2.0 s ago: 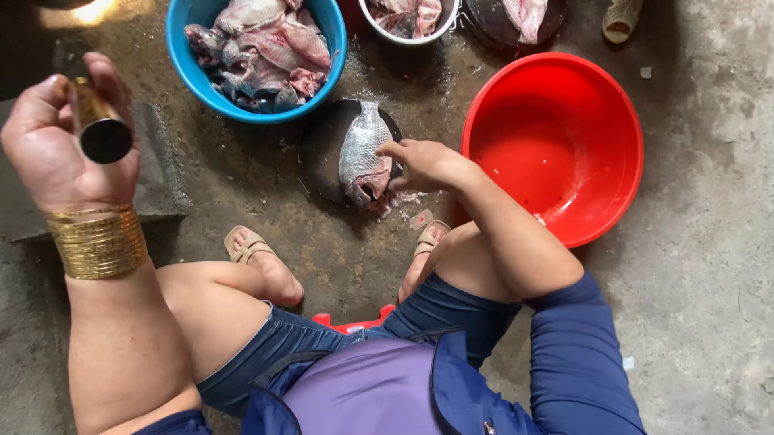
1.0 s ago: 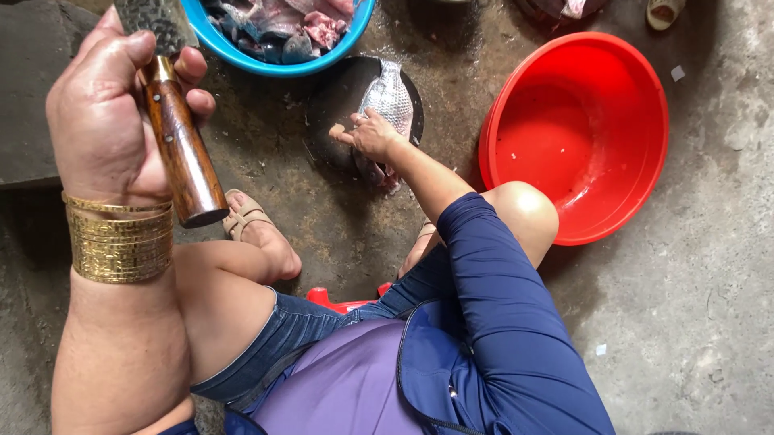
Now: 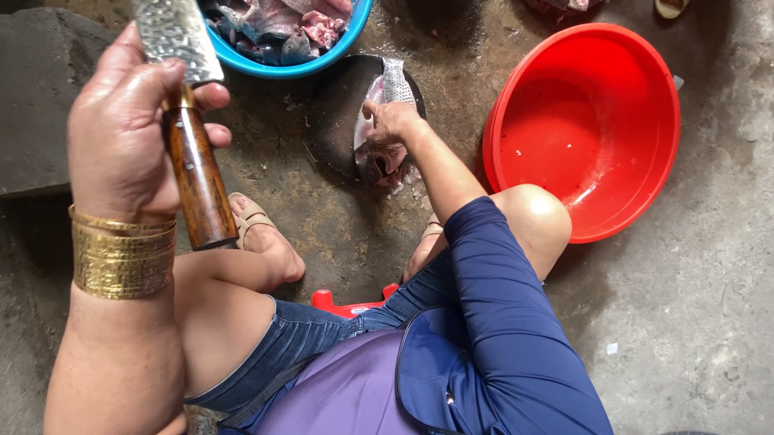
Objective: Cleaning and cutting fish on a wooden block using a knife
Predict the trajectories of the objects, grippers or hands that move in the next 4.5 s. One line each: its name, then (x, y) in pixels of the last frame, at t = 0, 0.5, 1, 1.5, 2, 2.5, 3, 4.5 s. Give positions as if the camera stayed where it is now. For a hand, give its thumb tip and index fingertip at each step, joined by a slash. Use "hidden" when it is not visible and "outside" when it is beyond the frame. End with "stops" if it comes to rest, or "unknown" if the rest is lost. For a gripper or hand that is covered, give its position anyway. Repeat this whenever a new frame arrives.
knife with wooden handle: (181, 94) (225, 119) (340, 178) (364, 176) (360, 180) (350, 187) (352, 182) (361, 165)
left hand: (180, 67)/(169, 16) (234, 89)/(218, 40) (334, 185)/(332, 170) (354, 182)/(367, 159) (353, 186)/(365, 162) (345, 188)/(360, 169) (343, 182)/(362, 165) (351, 169)/(370, 150)
right hand: (365, 136)/(366, 101) (365, 141)/(413, 104) (398, 141)/(419, 115) (405, 142)/(426, 116) (410, 141)/(427, 118) (412, 140)/(427, 119) (413, 140)/(426, 121) (415, 140)/(425, 125)

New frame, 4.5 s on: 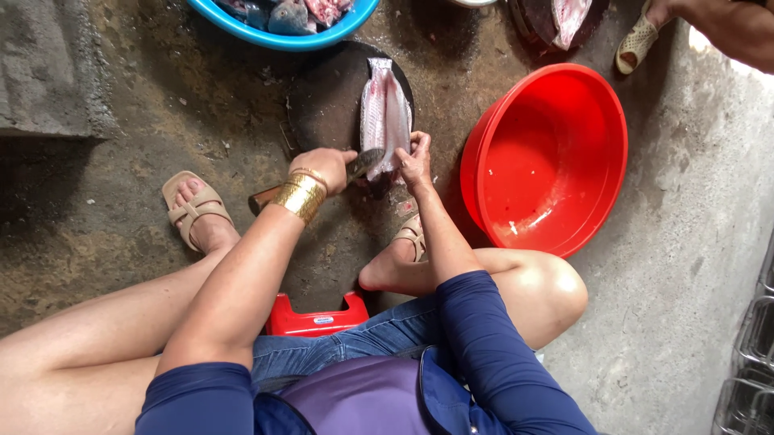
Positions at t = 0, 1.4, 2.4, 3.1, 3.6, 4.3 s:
knife with wooden handle: (348, 170) (343, 178) (313, 177) (272, 154) (271, 144) (300, 157)
silver scaly fish: (385, 118) (388, 119) (392, 121) (366, 117) (364, 118) (378, 120)
left hand: (338, 174)/(358, 156) (335, 177)/(350, 158) (309, 184)/(316, 150) (284, 162)/(280, 145) (277, 150)/(273, 145) (306, 160)/(291, 165)
right hand: (399, 151)/(411, 137) (371, 151)/(399, 132) (391, 139)/(391, 113) (353, 130)/(357, 110) (364, 123)/(361, 111) (366, 146)/(381, 117)

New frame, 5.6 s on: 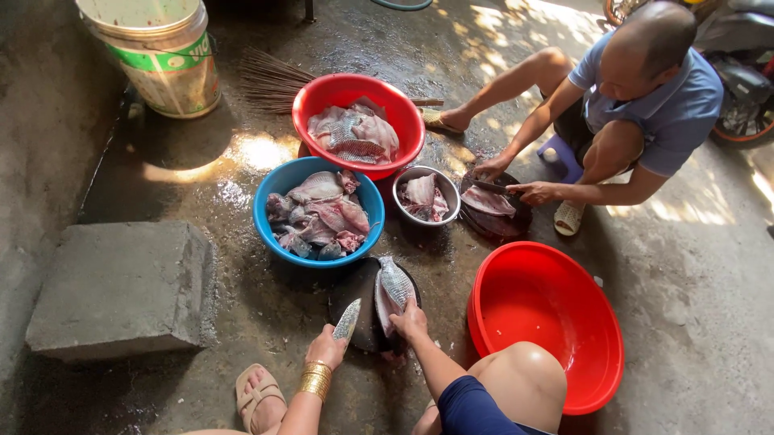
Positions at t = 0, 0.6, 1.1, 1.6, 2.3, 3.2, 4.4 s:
knife with wooden handle: (340, 336) (351, 333) (350, 341) (361, 334) (384, 334) stops
left hand: (344, 339)/(334, 330) (348, 342)/(349, 324) (353, 343)/(352, 330) (360, 336)/(362, 317) (373, 335)/(387, 324) (380, 339)/(388, 327) (382, 337)/(392, 326)
right hand: (392, 315)/(405, 308) (397, 317)/(409, 309) (393, 319)/(409, 302) (407, 321)/(414, 310) (415, 325)/(419, 316) stops

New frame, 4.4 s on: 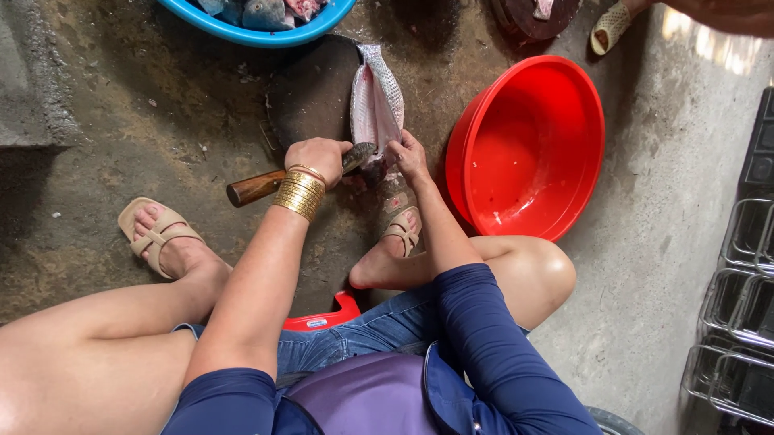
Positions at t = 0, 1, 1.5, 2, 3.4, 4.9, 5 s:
knife with wooden handle: (343, 162) (347, 148) (349, 142) (349, 151) (348, 152) (234, 123) (232, 134)
left hand: (338, 165)/(352, 151) (340, 143)/(356, 141) (343, 136)/(353, 141) (339, 149)/(345, 160) (340, 148)/(339, 158) (232, 150)/(249, 98) (230, 154)/(250, 98)
right hand: (386, 148)/(386, 145) (387, 150)/(385, 143) (388, 150)/(387, 144) (390, 149)/(388, 143) (382, 147)/(381, 141) (346, 125)/(362, 119) (346, 128)/(361, 123)

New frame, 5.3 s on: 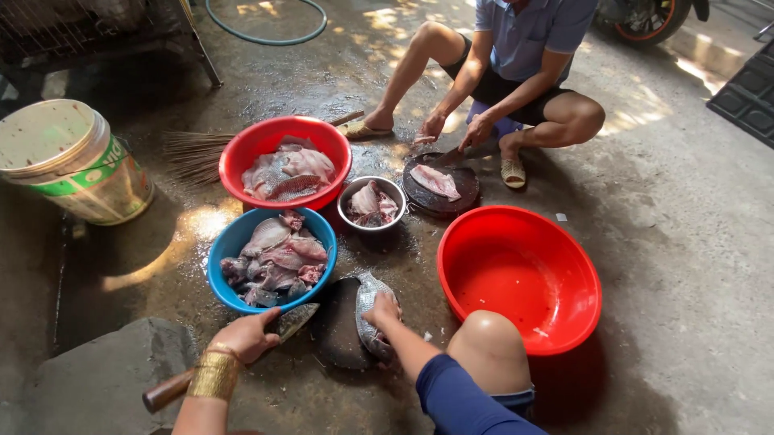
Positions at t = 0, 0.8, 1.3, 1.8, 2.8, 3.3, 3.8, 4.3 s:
knife with wooden handle: (276, 329) (302, 298) (314, 288) (314, 284) (312, 285) (309, 292) stops
left hand: (279, 341)/(280, 309) (315, 305)/(311, 283) (324, 295)/(319, 273) (325, 286)/(323, 270) (323, 288)/(323, 266) (324, 291)/(320, 271) (323, 294)/(319, 276) (320, 296)/(316, 277)
right hand: (359, 314)/(378, 296) (368, 282)/(371, 267) (373, 293)/(375, 281) (360, 307)/(348, 290) (364, 309)/(359, 293) (361, 310)/(357, 294) (360, 313)/(355, 299) (356, 313)/(355, 302)

